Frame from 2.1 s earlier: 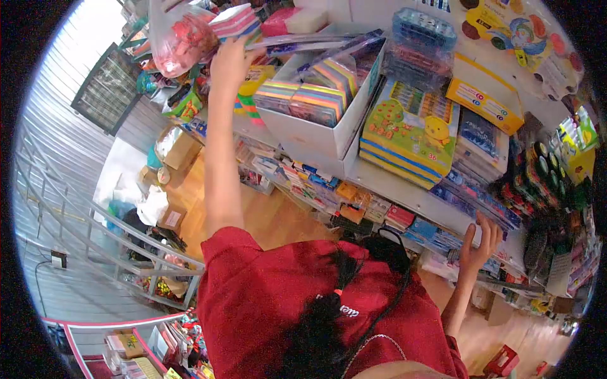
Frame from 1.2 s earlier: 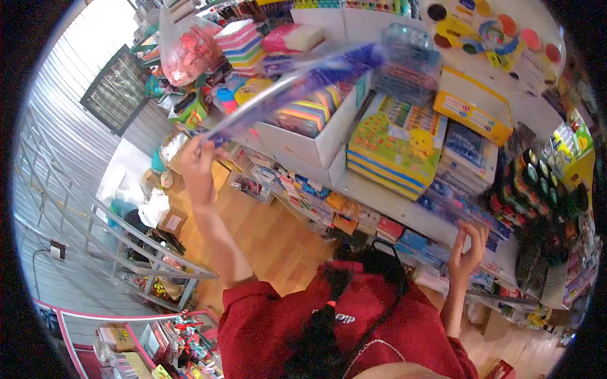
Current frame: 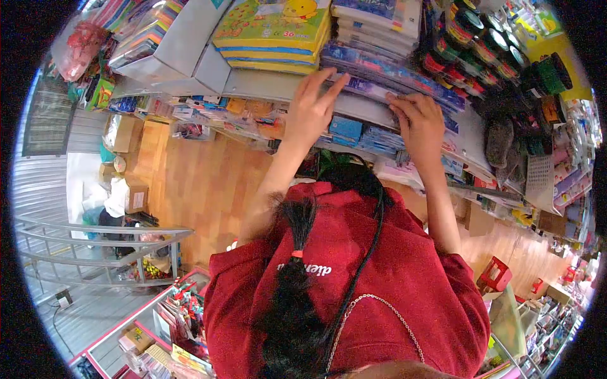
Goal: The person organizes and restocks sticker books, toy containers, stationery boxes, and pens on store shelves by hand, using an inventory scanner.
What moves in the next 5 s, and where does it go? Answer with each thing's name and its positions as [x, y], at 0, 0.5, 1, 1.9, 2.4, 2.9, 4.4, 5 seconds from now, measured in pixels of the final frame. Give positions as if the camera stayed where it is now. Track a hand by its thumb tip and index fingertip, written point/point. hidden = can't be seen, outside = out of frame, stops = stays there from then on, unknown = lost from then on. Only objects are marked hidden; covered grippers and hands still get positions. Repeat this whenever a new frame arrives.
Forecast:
purple galaxy-print packaged ruler: hidden hidden outside [137, 0] [148, 21] [415, 113] [392, 95] [390, 90]
left hand: [329, 96]/[346, 77] [332, 101]/[339, 78] [106, 17]/[106, 9] [92, 35]/[94, 29] [75, 112]/[77, 102] [321, 129]/[325, 109] [350, 111]/[367, 93] [127, 9]/[124, 3]
right hand: [395, 110]/[391, 96] [390, 105]/[386, 91] [389, 105]/[389, 91] [408, 111]/[407, 105] [412, 114]/[409, 108] [440, 135]/[454, 109] [388, 101]/[387, 80] [397, 97]/[401, 86]

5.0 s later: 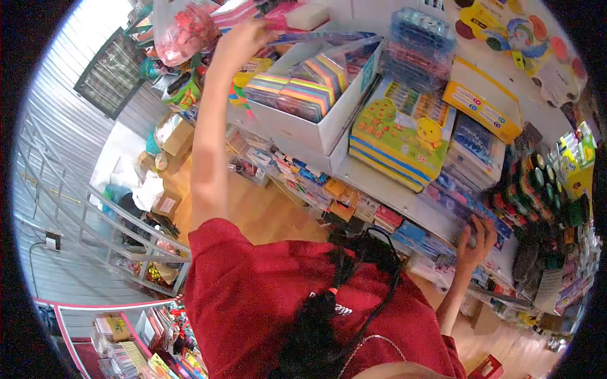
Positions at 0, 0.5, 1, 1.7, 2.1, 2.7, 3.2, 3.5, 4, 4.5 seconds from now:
blue galaxy-print packaged ruler: [318, 38] [286, 35] [405, 209] [532, 261] [465, 220] [467, 215] [464, 209] [464, 209] [464, 209] hidden
blue galaxy-print packaged ruler: hidden hidden hidden hidden hidden hidden [352, 50] [349, 44] [342, 30] [441, 239]
left hand: [273, 35]/[269, 24] [238, 48]/[233, 34] [284, 217]/[274, 188] [459, 264]/[467, 261] [437, 234]/[443, 228] [434, 227]/[448, 211] [302, 24]/[304, 17] [329, 56]/[323, 51] [309, 29]/[301, 23] [373, 215]/[367, 217]
right hand: [469, 226]/[475, 218] [474, 226]/[477, 220] [443, 239]/[453, 219] [519, 270]/[525, 252] [456, 223]/[465, 209] [454, 218]/[462, 208] [467, 221]/[470, 211] [472, 220]/[472, 213] [472, 221]/[471, 215] [457, 247]/[470, 224]

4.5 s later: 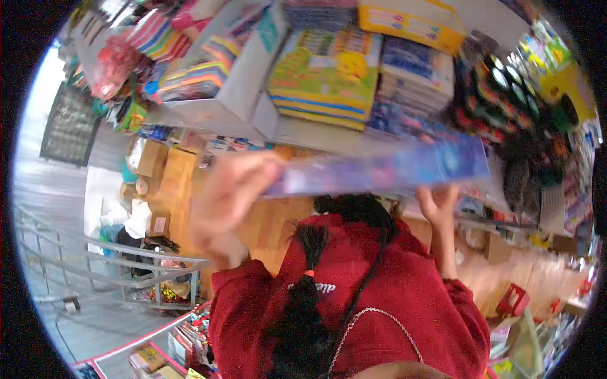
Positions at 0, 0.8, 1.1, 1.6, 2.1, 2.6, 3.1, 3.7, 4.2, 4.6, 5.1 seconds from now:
blue galaxy-print packaged ruler: [379, 171] [437, 139] [433, 137] [432, 133] [430, 132] [430, 132] [430, 132] [430, 132] [430, 132] hidden hidden
blue and pink packaged ruler: hidden hidden hidden hidden [222, 19] [252, 20] [174, 9] [380, 213] [449, 155] [433, 137] [427, 132]
left hand: [271, 165]/[277, 169] [382, 155]/[388, 149] [391, 155]/[398, 136] [391, 153]/[400, 134] [242, 113]/[253, 101] [217, 38]/[218, 38] [140, 44]/[139, 49] [345, 214]/[344, 205] [437, 167]/[449, 148] [418, 148]/[426, 127] [413, 150]/[421, 125]
right hand: [416, 177]/[425, 147] [433, 151]/[440, 127] [406, 140]/[409, 118] [410, 143]/[415, 124] [410, 140]/[413, 123] [437, 157]/[437, 151] [442, 159]/[442, 154] [406, 224]/[409, 200] [461, 185]/[470, 155] [449, 161]/[451, 134] [450, 155]/[451, 133]

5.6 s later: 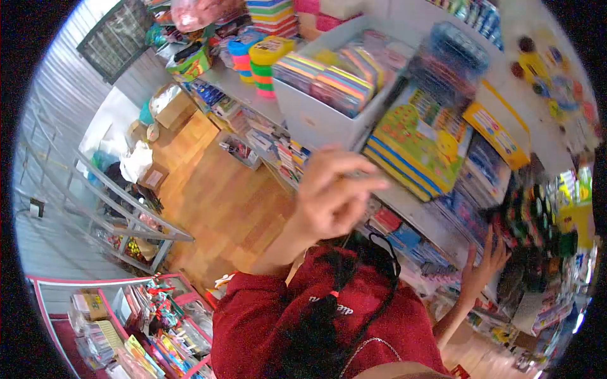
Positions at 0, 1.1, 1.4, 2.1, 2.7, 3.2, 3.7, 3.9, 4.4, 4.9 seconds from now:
blue moon-print packaged ruler: hidden [293, 91] [258, 85] [519, 237] [484, 224] stops
left hand: [362, 188]/[376, 182] [262, 129]/[265, 129] [222, 160]/[236, 157] [425, 258]/[433, 250] [454, 258]/[462, 258] [469, 239]/[485, 217] [468, 235]/[481, 213] [468, 235]/[479, 210] [465, 234]/[476, 203] [457, 241]/[486, 226]
right hand: [478, 243]/[489, 227] [423, 177]/[426, 174] [426, 182]/[422, 179] [499, 266]/[496, 230] [491, 219]/[492, 215] [484, 218]/[485, 213] [477, 242]/[488, 227] [477, 241]/[489, 225] [500, 280]/[510, 275] [493, 270]/[507, 269]

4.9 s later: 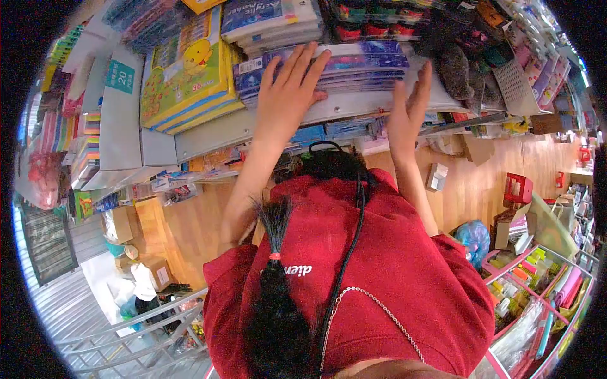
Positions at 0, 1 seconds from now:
right hand: [400, 83]/[424, 65] [375, 90]/[374, 84]

